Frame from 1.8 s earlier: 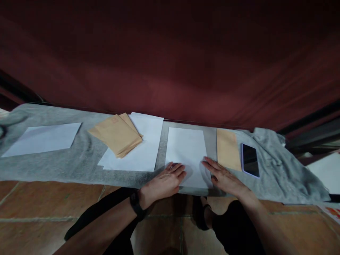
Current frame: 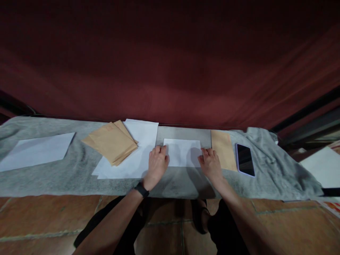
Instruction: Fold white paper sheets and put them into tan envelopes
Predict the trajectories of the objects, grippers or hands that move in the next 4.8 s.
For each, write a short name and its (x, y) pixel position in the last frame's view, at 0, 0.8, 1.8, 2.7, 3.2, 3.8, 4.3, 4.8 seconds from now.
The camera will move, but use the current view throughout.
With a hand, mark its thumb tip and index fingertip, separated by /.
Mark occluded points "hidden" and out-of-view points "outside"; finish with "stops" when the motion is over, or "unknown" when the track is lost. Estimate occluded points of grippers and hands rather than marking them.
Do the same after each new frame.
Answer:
left hand: (166, 156)/(167, 146) (176, 156)/(173, 144) (180, 152)/(182, 142) (172, 150)/(165, 141) (179, 163)/(180, 152) (171, 158)/(166, 148) (182, 155)/(183, 144) (182, 152)/(178, 142)
right hand: (200, 156)/(200, 149) (186, 157)/(190, 147) (180, 147)/(181, 141) (192, 151)/(201, 144) (183, 163)/(185, 152) (193, 159)/(200, 150) (182, 151)/(182, 144) (185, 151)/(187, 142)

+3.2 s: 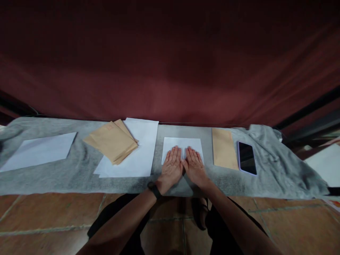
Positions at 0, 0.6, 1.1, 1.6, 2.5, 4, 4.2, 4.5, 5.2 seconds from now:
left hand: (180, 162)/(180, 150) (171, 157)/(167, 147) (182, 153)/(183, 143) (182, 150)/(179, 141) (181, 152)/(175, 142) (169, 147)/(166, 141) (167, 152)/(166, 142) (164, 155)/(167, 146) (179, 152)/(179, 142)
right hand: (183, 161)/(186, 151) (194, 158)/(200, 148) (182, 149)/(183, 142) (185, 149)/(187, 141) (199, 149)/(203, 142) (198, 148)/(199, 140) (199, 151)/(200, 141) (200, 152)/(202, 142) (181, 152)/(182, 143)

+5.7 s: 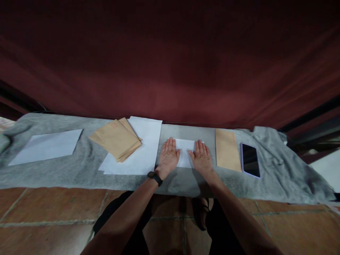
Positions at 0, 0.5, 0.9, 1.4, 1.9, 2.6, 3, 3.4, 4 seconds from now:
left hand: (178, 150)/(174, 140) (178, 155)/(175, 144) (185, 166)/(187, 152) (186, 164)/(185, 152) (185, 164)/(183, 151) (183, 155)/(184, 145) (180, 151)/(178, 141) (178, 151)/(175, 140) (185, 160)/(186, 149)
right hand: (190, 152)/(197, 142) (195, 154)/(201, 144) (183, 159)/(184, 148) (189, 158)/(192, 148) (194, 156)/(201, 145) (186, 153)/(186, 145) (190, 151)/(193, 142) (196, 150)/(202, 142) (187, 156)/(189, 147)

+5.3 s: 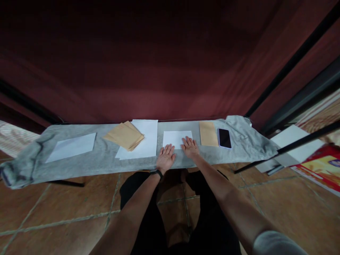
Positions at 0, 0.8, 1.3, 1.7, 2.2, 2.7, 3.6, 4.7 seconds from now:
left hand: (175, 155)/(174, 147) (174, 155)/(174, 147) (177, 151)/(178, 143) (176, 151)/(175, 142) (171, 147)/(169, 138) (176, 147)/(175, 140) (177, 147)/(176, 141) (177, 141)/(177, 135)
right hand: (182, 146)/(184, 139) (183, 146)/(183, 139) (180, 144)/(180, 139) (180, 147)/(183, 140) (187, 148)/(191, 142) (184, 147)/(187, 140) (184, 147)/(187, 141) (177, 139)/(177, 135)

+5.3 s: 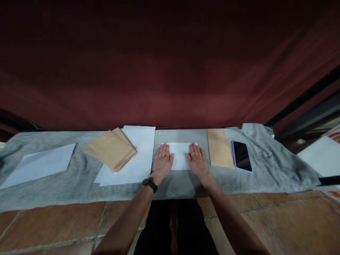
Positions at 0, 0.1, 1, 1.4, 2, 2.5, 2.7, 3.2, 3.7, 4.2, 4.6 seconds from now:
left hand: (172, 155)/(167, 146) (171, 155)/(166, 146) (171, 157)/(167, 147) (180, 159)/(181, 147) (171, 155)/(167, 146) (175, 164)/(172, 153) (176, 171)/(175, 159) (170, 176)/(164, 164) (185, 162)/(181, 153) (184, 152)/(179, 143) (179, 154)/(171, 144)
right hand: (187, 155)/(191, 146) (190, 154)/(194, 145) (191, 156)/(195, 146) (182, 157)/(181, 147) (185, 155)/(191, 145) (185, 164)/(187, 153) (182, 171)/(184, 160) (192, 175)/(198, 163) (185, 162)/(183, 153) (181, 152)/(182, 144) (186, 152)/(191, 144)

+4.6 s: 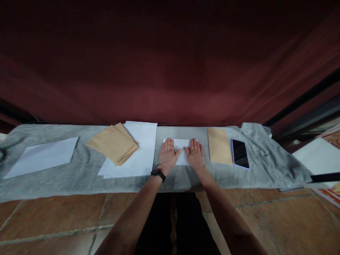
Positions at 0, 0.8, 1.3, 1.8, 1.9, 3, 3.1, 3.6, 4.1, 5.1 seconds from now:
white paper sheet: (181, 152) (181, 152) (181, 152) (180, 151) (181, 151) (182, 151) (184, 150) (195, 142) (185, 152) (179, 152)
left hand: (180, 150)/(172, 140) (181, 170)/(182, 159) (183, 182)/(185, 167) stops
right hand: (187, 148)/(192, 141) (190, 160)/(191, 151) (181, 160)/(178, 152) (183, 154)/(181, 146) (183, 157)/(181, 149) (185, 172)/(185, 160) (185, 169)/(185, 157) (201, 153)/(195, 152) (199, 162)/(197, 164) (179, 164)/(178, 155)

